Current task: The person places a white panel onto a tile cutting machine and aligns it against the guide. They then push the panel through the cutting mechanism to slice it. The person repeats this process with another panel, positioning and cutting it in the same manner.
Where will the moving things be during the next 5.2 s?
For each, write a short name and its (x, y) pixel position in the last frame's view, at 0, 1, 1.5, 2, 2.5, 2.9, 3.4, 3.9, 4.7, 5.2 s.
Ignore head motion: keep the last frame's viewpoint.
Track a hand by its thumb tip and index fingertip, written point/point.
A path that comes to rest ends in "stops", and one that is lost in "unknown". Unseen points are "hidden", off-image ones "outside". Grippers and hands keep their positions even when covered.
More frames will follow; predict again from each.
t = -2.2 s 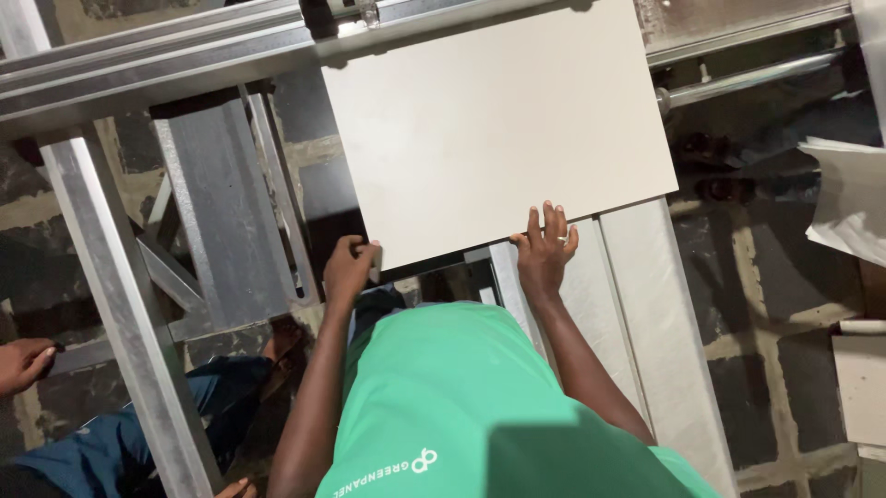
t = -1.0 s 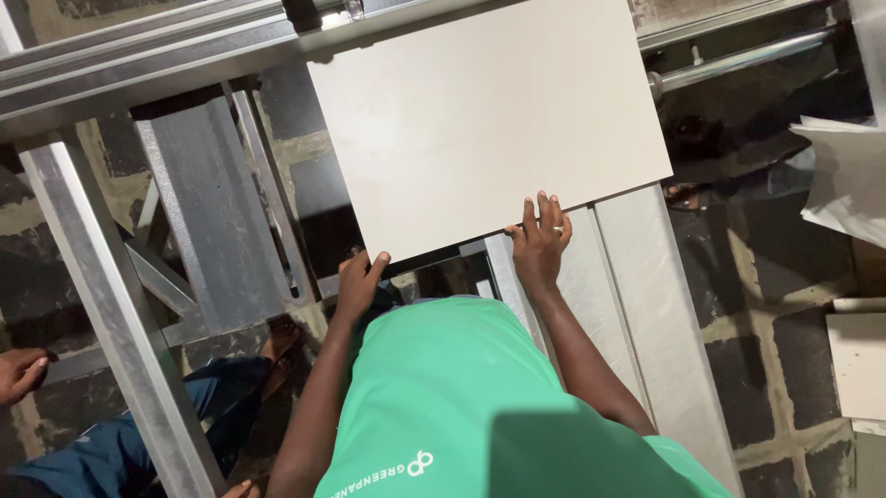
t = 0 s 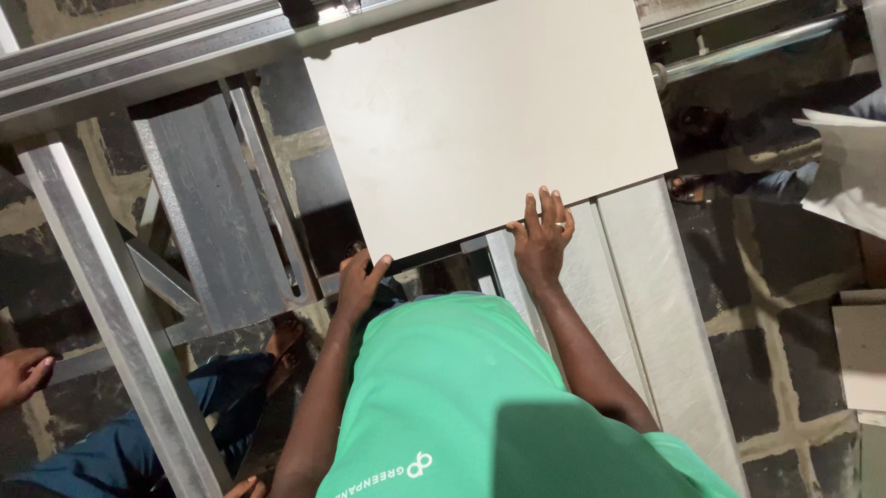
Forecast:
white rectangular panel: (487, 111) (489, 112) (491, 112) (489, 112) (486, 148) (485, 146) (483, 144) (497, 141) (512, 135) (512, 127)
left hand: (389, 260)/(384, 251) (389, 258)/(385, 252) (379, 253)/(378, 245) (364, 237)/(370, 239) (363, 272)/(370, 273) (363, 274)/(370, 278) (379, 286)/(367, 304) (383, 287)/(369, 300) (375, 270)/(364, 282) (414, 376)/(410, 368)
right hand: (509, 224)/(528, 197) (510, 223)/(527, 198) (578, 170)/(609, 156) (626, 132)/(651, 136) (624, 166)/(654, 165) (627, 166)/(660, 164) (628, 166)/(657, 167) (636, 157)/(673, 152) (644, 172)/(676, 167) (524, 252)/(538, 222)

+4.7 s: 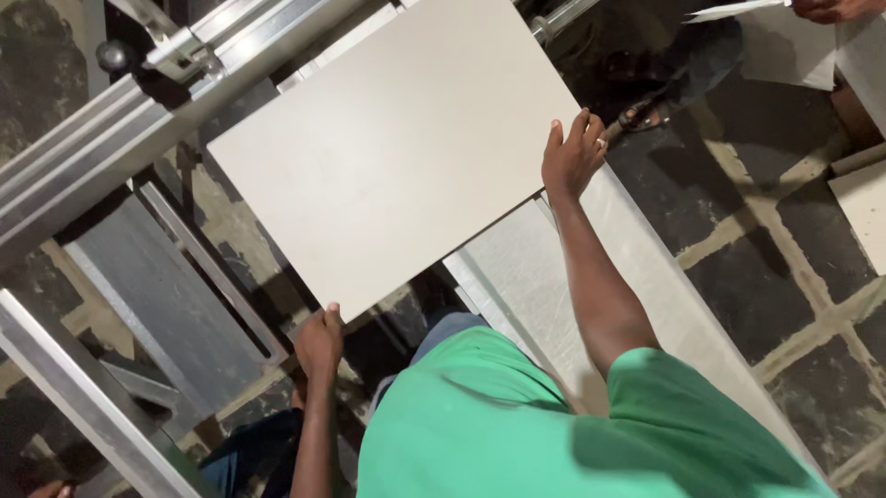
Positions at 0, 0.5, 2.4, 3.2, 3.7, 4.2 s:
white rectangular panel: (404, 138) (397, 113) stops
left hand: (333, 307)/(330, 320) (412, 393)/(408, 385) outside outside unknown
right hand: (554, 126)/(582, 111) (463, 243)/(465, 211) (455, 391)/(439, 374) (442, 402)/(425, 390) (419, 416)/(402, 408) (431, 415)/(415, 409)

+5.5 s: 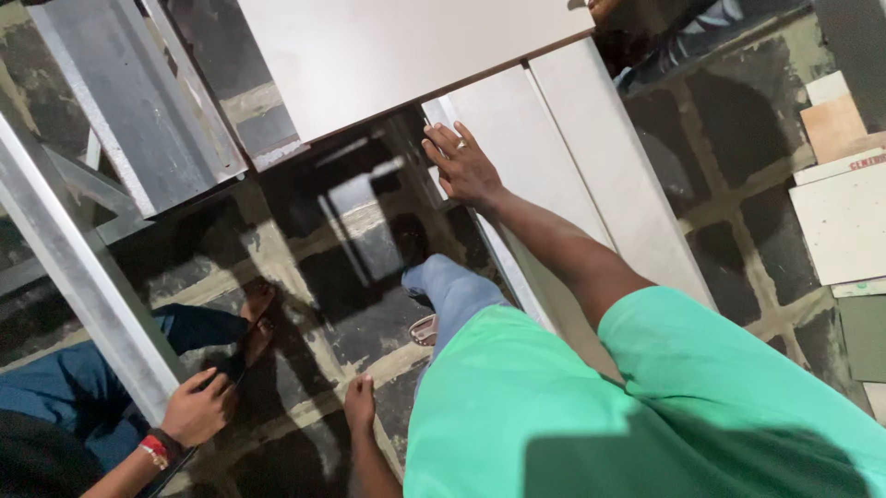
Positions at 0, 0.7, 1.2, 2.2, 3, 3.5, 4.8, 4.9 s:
white rectangular panel: (408, 7) (408, 7) (408, 7) outside outside outside outside outside
left hand: (371, 365)/(369, 366) (364, 279)/(365, 276) (382, 111)/(383, 86) (406, 137)/(418, 75) (424, 129)/(430, 70) (432, 136)/(424, 74) (428, 104)/(445, 56) (428, 104)/(445, 56)
right hand: (443, 170)/(427, 141) (439, 177)/(421, 144) (443, 163)/(435, 130) (438, 148)/(469, 123) (446, 158)/(472, 130) (452, 165)/(464, 135) (451, 160)/(452, 123) (451, 159)/(452, 123)

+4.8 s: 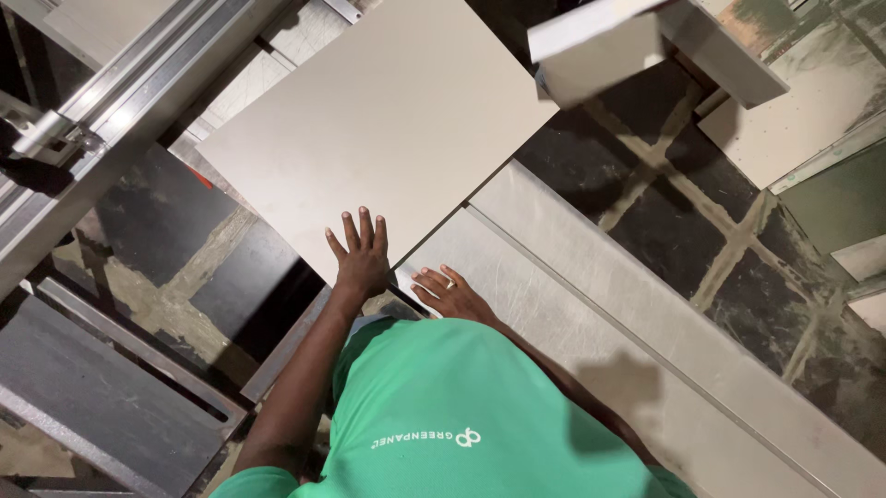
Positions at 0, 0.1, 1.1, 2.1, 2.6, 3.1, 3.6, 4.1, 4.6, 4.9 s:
white rectangular panel: (381, 131) (382, 132) (379, 128) (385, 130) (397, 132) (411, 122) (405, 126) (395, 123) (385, 125) (380, 135)
left hand: (382, 265)/(377, 218) (381, 265)/(377, 218) (362, 267)/(311, 235) (347, 269)/(339, 275) (324, 275)/(331, 287) (328, 265)/(335, 274) (325, 269)/(333, 279) (331, 268)/(330, 287) (335, 270)/(341, 276) (337, 267)/(342, 274)
right hand: (429, 315)/(415, 286) (429, 315)/(416, 286) (425, 317)/(416, 285) (425, 316)/(417, 285) (433, 321)/(421, 287) (488, 256)/(483, 238) (521, 259)/(496, 251) (479, 267)/(463, 255) (500, 271)/(506, 246) (506, 266)/(511, 245)

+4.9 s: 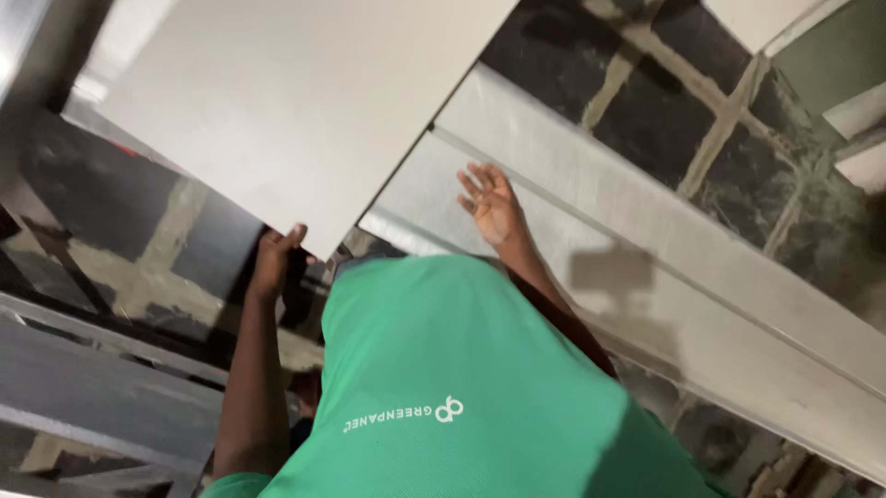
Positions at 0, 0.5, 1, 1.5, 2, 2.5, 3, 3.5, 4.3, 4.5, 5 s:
white rectangular panel: (307, 62) (303, 67) (303, 67) (303, 67) (306, 56) (302, 98) (278, 135) (247, 115) (193, 104) stops
left hand: (301, 224)/(309, 230) (300, 206)/(255, 199) (459, 212)/(460, 212) (411, 213)/(416, 209) (322, 229)/(312, 230) (320, 260)/(317, 264) (290, 303)/(290, 303) (242, 278)/(245, 281) (257, 275)/(265, 277) (258, 275)/(268, 275) (256, 269)/(262, 267)
right hand: (483, 193)/(485, 169) (479, 209)/(459, 213) (430, 258)/(417, 256) (431, 259)/(419, 260) (432, 217)/(412, 210) (392, 218)/(382, 182) (358, 233)/(332, 195) (315, 202)/(286, 157) (314, 198)/(296, 141) stops

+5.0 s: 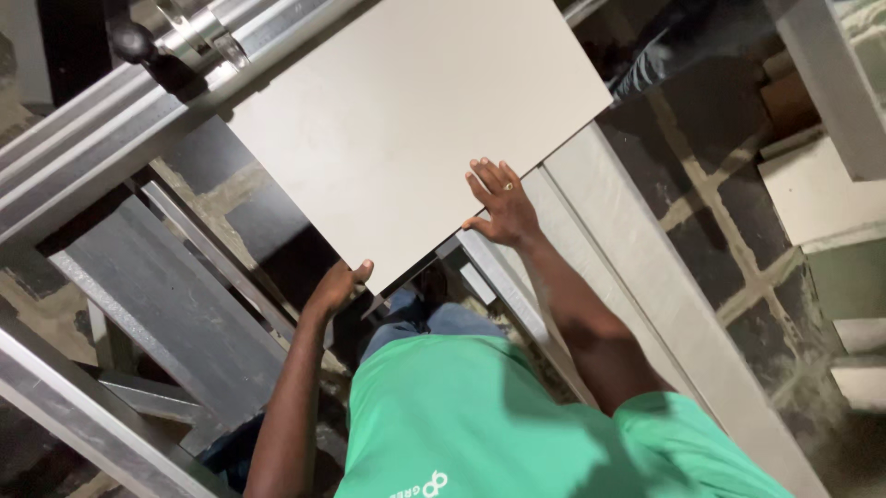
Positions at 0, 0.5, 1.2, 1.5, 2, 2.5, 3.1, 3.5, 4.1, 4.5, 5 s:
white rectangular panel: (415, 118) (445, 124) (445, 134) (443, 141) stops
left hand: (372, 263)/(366, 261) (367, 277)/(352, 277) (359, 313)/(346, 284) (363, 314)/(343, 287) stops

